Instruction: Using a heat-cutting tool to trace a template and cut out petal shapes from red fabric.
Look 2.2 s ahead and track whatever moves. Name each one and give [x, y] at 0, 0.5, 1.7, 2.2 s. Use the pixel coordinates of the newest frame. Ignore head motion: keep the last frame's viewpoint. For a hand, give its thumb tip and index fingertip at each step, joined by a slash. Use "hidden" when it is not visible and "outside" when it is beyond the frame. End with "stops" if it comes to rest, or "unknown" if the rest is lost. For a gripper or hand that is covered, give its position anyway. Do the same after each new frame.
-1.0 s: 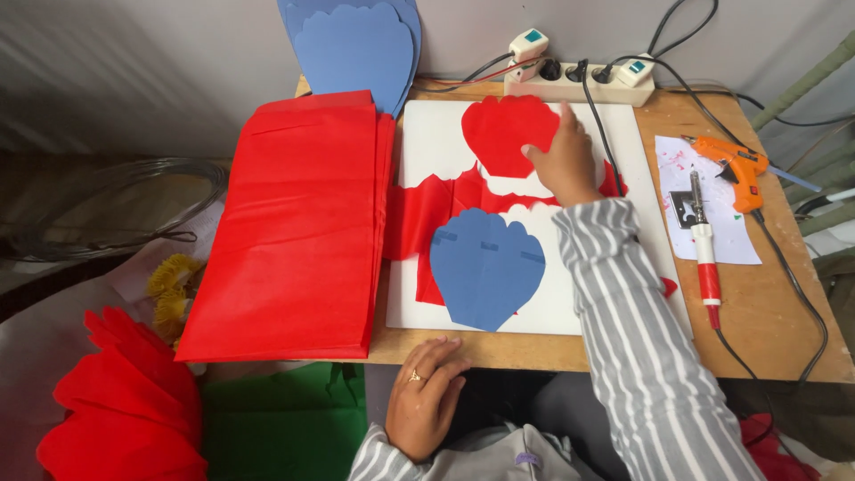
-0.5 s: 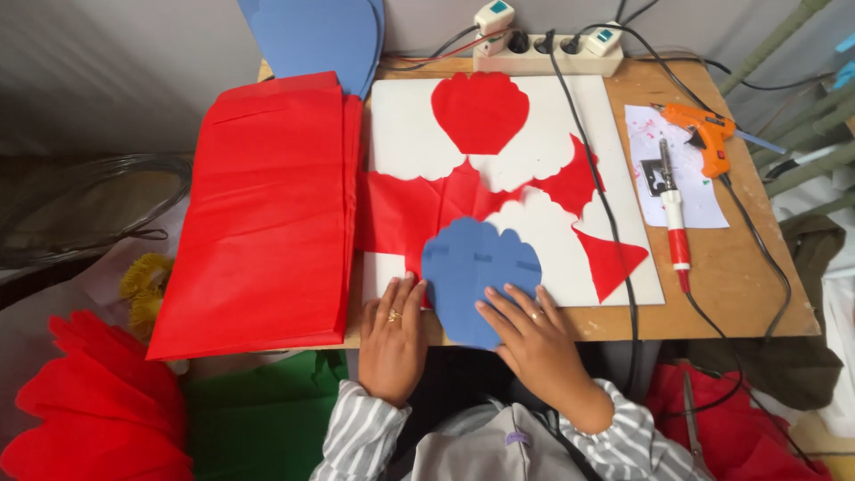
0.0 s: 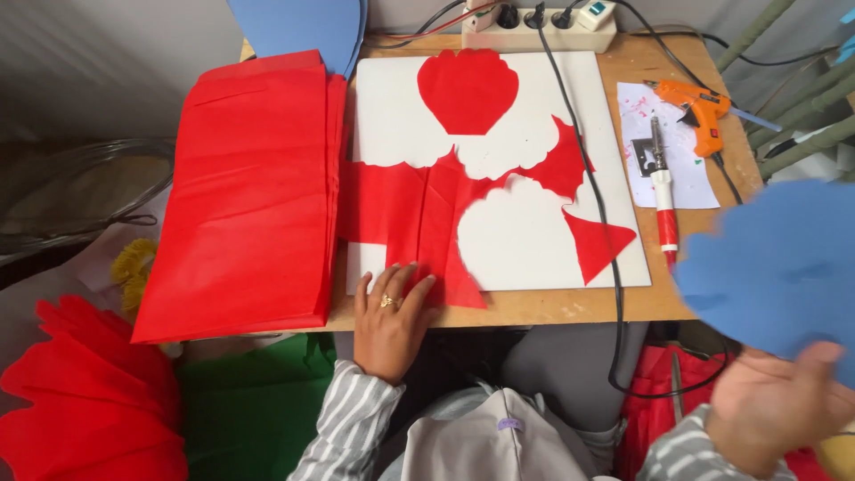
blue petal template with tape strips: [782, 274] hidden [520, 242] [520, 242]
red and white soldering iron: [663, 194] [663, 194] [687, 181] [692, 175]
red fabric scrap with cutouts: [427, 214] [431, 191] [432, 199] [432, 199]
left hand: [434, 303]/[429, 279] [456, 268]/[459, 258] [456, 296]/[450, 300] [402, 313]/[411, 314]
right hand: [830, 349]/[850, 316] [641, 306]/[655, 281] [677, 227]/[696, 237] [682, 227]/[689, 229]

